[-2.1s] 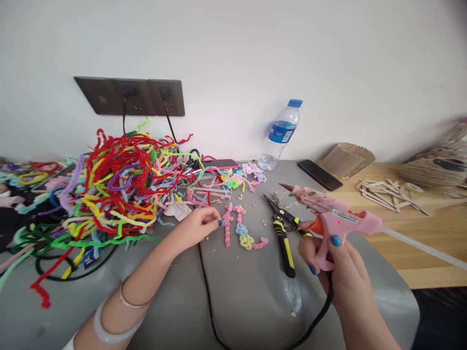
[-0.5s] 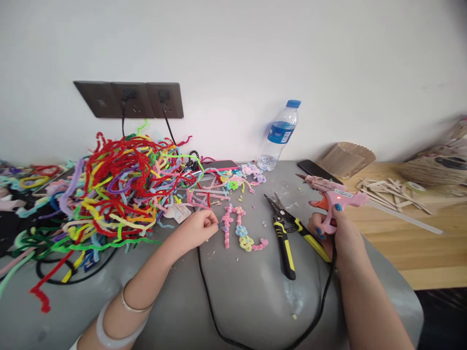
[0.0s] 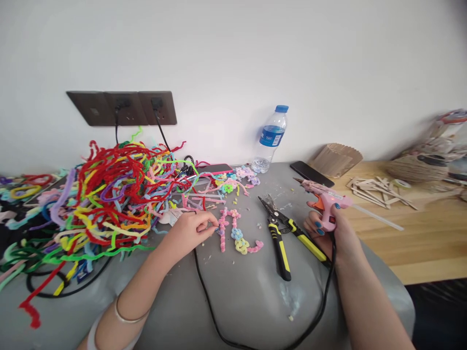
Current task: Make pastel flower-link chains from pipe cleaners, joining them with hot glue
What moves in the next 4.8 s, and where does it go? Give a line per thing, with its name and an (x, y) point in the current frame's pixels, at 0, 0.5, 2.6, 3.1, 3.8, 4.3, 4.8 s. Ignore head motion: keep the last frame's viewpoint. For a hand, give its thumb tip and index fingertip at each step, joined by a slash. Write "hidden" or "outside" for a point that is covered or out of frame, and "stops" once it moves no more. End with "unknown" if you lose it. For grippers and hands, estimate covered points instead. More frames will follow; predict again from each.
pink hot glue gun: (326, 200) (323, 200) (301, 201) stops
pink pipe cleaner: hidden hidden (188, 186) (202, 197) (197, 185) (217, 180) (222, 185)
left hand: (212, 226)/(214, 229) (216, 230)/(222, 233) (183, 194)/(185, 185) (195, 202)/(198, 195) (188, 195)/(190, 190) (215, 182)/(212, 183) (216, 190)/(218, 191)
right hand: (329, 201)/(307, 205) (327, 201)/(306, 205) (300, 211)/(305, 217) (215, 211)/(212, 197) (223, 182)/(221, 187) (228, 171)/(228, 181) (227, 172)/(228, 184)

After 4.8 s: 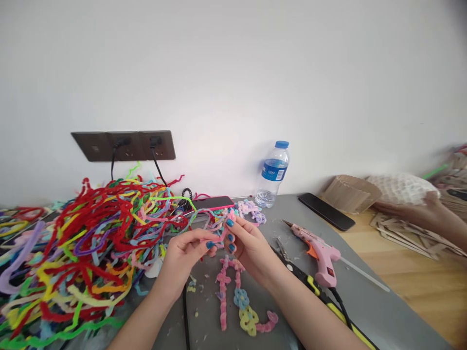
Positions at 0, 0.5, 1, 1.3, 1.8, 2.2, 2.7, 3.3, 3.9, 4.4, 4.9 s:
pink pipe cleaner: (221, 232) (224, 224) (214, 209) (193, 204) (187, 197) (186, 199) (202, 206) (206, 212) (207, 220) (215, 229) (215, 237)
left hand: (214, 240)/(217, 239) (207, 239)/(213, 239) (188, 223)/(184, 222) (182, 218)/(177, 218) (168, 213)/(169, 214) (170, 214)/(166, 217) (183, 219)/(180, 219) (190, 223)/(185, 225) (193, 226)/(190, 227) (206, 240)/(211, 234) (208, 240)/(209, 243)
right hand: (226, 219)/(229, 230) (241, 206)/(238, 222) (238, 209)/(234, 220) (236, 213)/(231, 217) (261, 206)/(259, 200) (270, 206)/(271, 198) (268, 202)/(262, 201) (264, 223)/(252, 222) (255, 221)/(249, 222) (225, 229)/(227, 230) (217, 232)/(218, 239)

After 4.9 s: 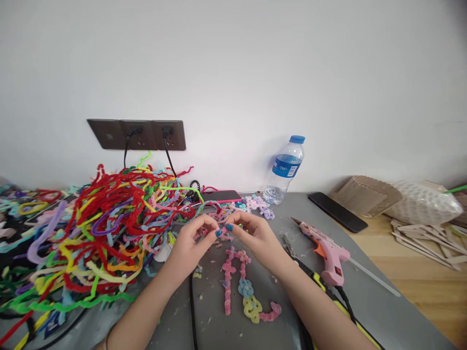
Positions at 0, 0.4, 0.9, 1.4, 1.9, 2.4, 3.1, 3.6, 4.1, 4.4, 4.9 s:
black and yellow wire cutters: (303, 269) (303, 269) (303, 269) (303, 269) (303, 269) (303, 269) (303, 269) (303, 269) (303, 287) (324, 299) (345, 300)
pink pipe cleaner: (223, 227) (221, 225) (221, 222) (217, 222) (222, 222) (224, 214) (203, 195) (206, 195) (228, 224) (244, 239) (246, 242)
left hand: (216, 230)/(217, 234) (214, 223)/(212, 227) (212, 224)/(210, 227) (208, 219)/(204, 221) (215, 221)/(209, 226) (210, 224)/(210, 223) (196, 213)/(188, 211) (196, 214)/(190, 212) (215, 232)/(216, 232) (226, 244)/(230, 242) (228, 248)/(230, 249)
right hand: (226, 222)/(225, 230) (228, 219)/(229, 224) (229, 227)/(229, 222) (236, 224)/(227, 225) (231, 219)/(229, 220) (242, 208)/(237, 208) (260, 212)/(255, 193) (323, 204)/(318, 186) (301, 321)/(307, 314) (334, 336)/(328, 316) (354, 347)/(334, 315)

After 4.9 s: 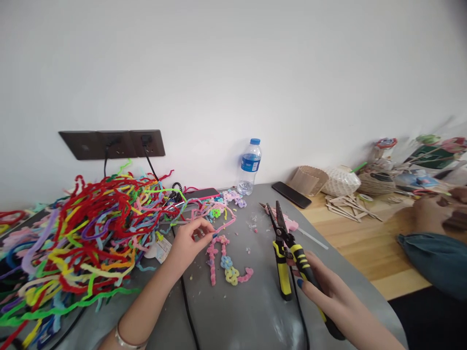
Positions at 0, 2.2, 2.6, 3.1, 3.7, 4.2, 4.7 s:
black and yellow wire cutters: (286, 248) hidden (272, 257) (257, 252) (259, 246) (254, 230) (254, 230)
pink pipe cleaner: (223, 227) (200, 223) (192, 218) (193, 218) (194, 219) stops
left hand: (210, 233)/(212, 234) (199, 225)/(202, 226) (188, 220)/(191, 221) (189, 222)/(193, 222) (189, 223)/(195, 222) (189, 220)/(195, 217) (191, 220)/(198, 218)

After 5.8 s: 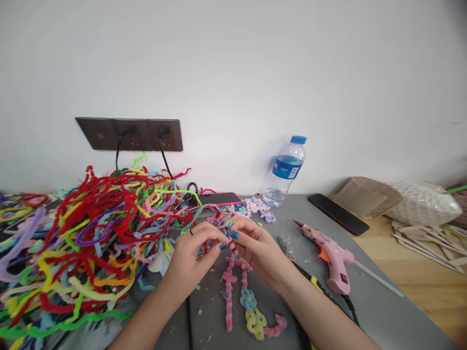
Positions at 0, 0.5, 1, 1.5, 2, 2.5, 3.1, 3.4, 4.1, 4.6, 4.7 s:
right hand: (231, 231)/(231, 233) (230, 231)/(230, 232) (231, 231)/(230, 231) (228, 237)/(229, 242) (231, 231)/(231, 235) (227, 234)/(228, 240) (228, 232)/(231, 242) (228, 230)/(230, 239) (229, 231)/(231, 242) (231, 229)/(233, 239) (233, 226)/(233, 236)

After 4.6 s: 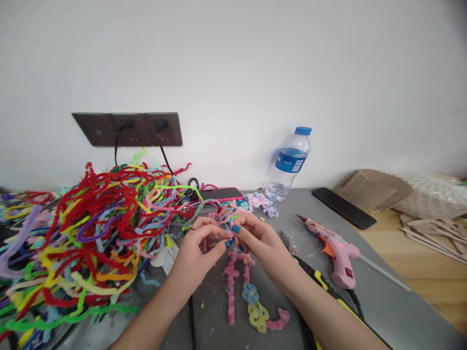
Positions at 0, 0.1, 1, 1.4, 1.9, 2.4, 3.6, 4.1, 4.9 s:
left hand: (224, 241)/(228, 240) (225, 239)/(228, 239) (223, 241)/(224, 243) (225, 233)/(224, 237) (221, 236)/(224, 237) (221, 234)/(222, 235) (226, 230)/(224, 236) stops
right hand: (232, 224)/(234, 234) (234, 221)/(235, 231) (228, 230)/(232, 238) (229, 227)/(230, 232) (232, 226)/(234, 231) (230, 227)/(234, 235) (230, 228)/(231, 236) (230, 233)/(233, 240) (235, 233)/(230, 238)

